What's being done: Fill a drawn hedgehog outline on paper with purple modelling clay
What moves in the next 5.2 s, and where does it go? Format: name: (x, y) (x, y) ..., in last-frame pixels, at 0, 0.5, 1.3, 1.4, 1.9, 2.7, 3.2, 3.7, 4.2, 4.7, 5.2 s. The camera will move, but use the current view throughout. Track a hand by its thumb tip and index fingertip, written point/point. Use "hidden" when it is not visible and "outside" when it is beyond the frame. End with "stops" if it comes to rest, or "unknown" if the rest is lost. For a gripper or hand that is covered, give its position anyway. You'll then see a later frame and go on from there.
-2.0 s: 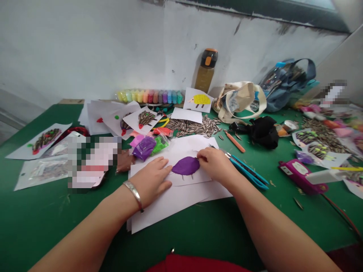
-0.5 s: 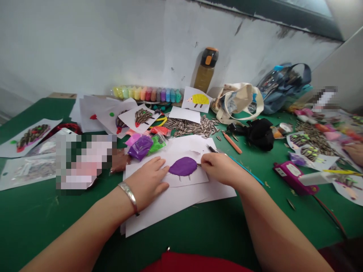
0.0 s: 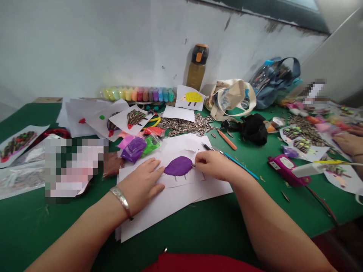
right hand: (201, 164)/(201, 169) (203, 164)/(196, 166) (200, 164)/(194, 164) (200, 165)/(194, 165) (198, 166)/(193, 168) (197, 166)/(192, 168) (196, 166)/(190, 168) (196, 166)/(190, 169) (195, 167)/(189, 169) (195, 169)/(188, 172) (193, 169)/(188, 172)

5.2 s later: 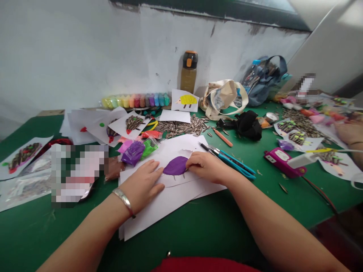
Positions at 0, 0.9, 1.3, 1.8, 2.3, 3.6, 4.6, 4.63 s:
right hand: (191, 167)/(186, 171) (187, 169)/(183, 173) (190, 168)/(185, 172) (189, 168)/(185, 173) (168, 172)/(163, 174) (169, 173)/(167, 176) (179, 161)/(176, 165) (181, 160)/(178, 163)

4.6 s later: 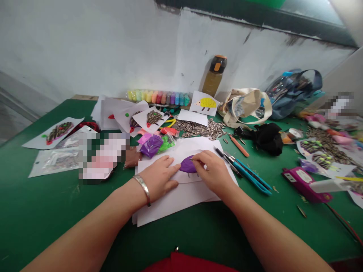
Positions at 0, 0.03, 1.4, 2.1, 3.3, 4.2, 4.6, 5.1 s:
sunflower seed: (192, 159) (194, 158) (204, 151) (204, 153) (204, 154) (204, 153) (203, 156) (199, 156)
left hand: (177, 182)/(182, 169) (176, 182)/(182, 169) (177, 188)/(184, 166) (176, 185)/(179, 167) (185, 182)/(183, 160) (180, 182)/(181, 161) (177, 182)/(178, 162) (174, 177)/(178, 163)
right hand: (195, 160)/(191, 163) (197, 159)/(194, 162) (209, 153)/(206, 155) (208, 154)/(205, 157) (208, 155)/(204, 157) (209, 154)/(205, 155) (209, 157)/(205, 158) (204, 156)/(199, 156)

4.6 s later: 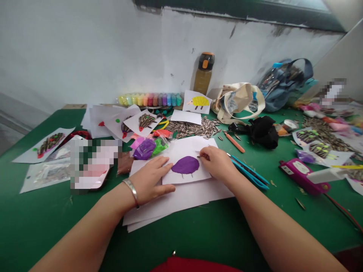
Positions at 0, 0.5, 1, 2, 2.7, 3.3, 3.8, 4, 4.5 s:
right hand: (205, 157)/(201, 158) (199, 156)/(194, 157) (198, 157)/(193, 158) (206, 161)/(201, 162) (205, 164)/(201, 165) (204, 160)/(197, 159) (202, 162)/(194, 163) (204, 160)/(194, 159) (202, 163)/(195, 162)

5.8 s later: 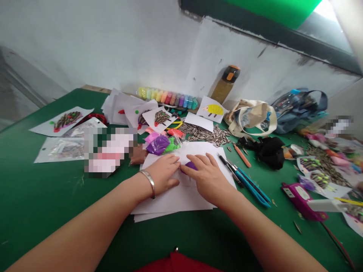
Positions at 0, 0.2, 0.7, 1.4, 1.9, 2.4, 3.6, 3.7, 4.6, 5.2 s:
right hand: (197, 175)/(180, 168) (193, 176)/(180, 170) (190, 174)/(179, 168) (194, 172)/(180, 167) (197, 171)/(183, 166) (194, 172)/(182, 168) (211, 177)/(191, 172) (211, 179)/(190, 172) (220, 175)/(200, 173) (217, 183)/(196, 178)

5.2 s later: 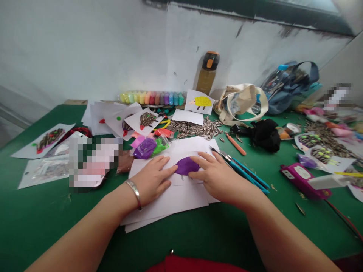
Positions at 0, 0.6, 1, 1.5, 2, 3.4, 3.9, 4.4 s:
right hand: (209, 178)/(188, 177) (196, 171)/(178, 162) (193, 170)/(176, 165) (205, 167)/(186, 158) (210, 171)/(190, 166) (219, 172)/(197, 170) (214, 176)/(195, 176) (211, 176)/(191, 175)

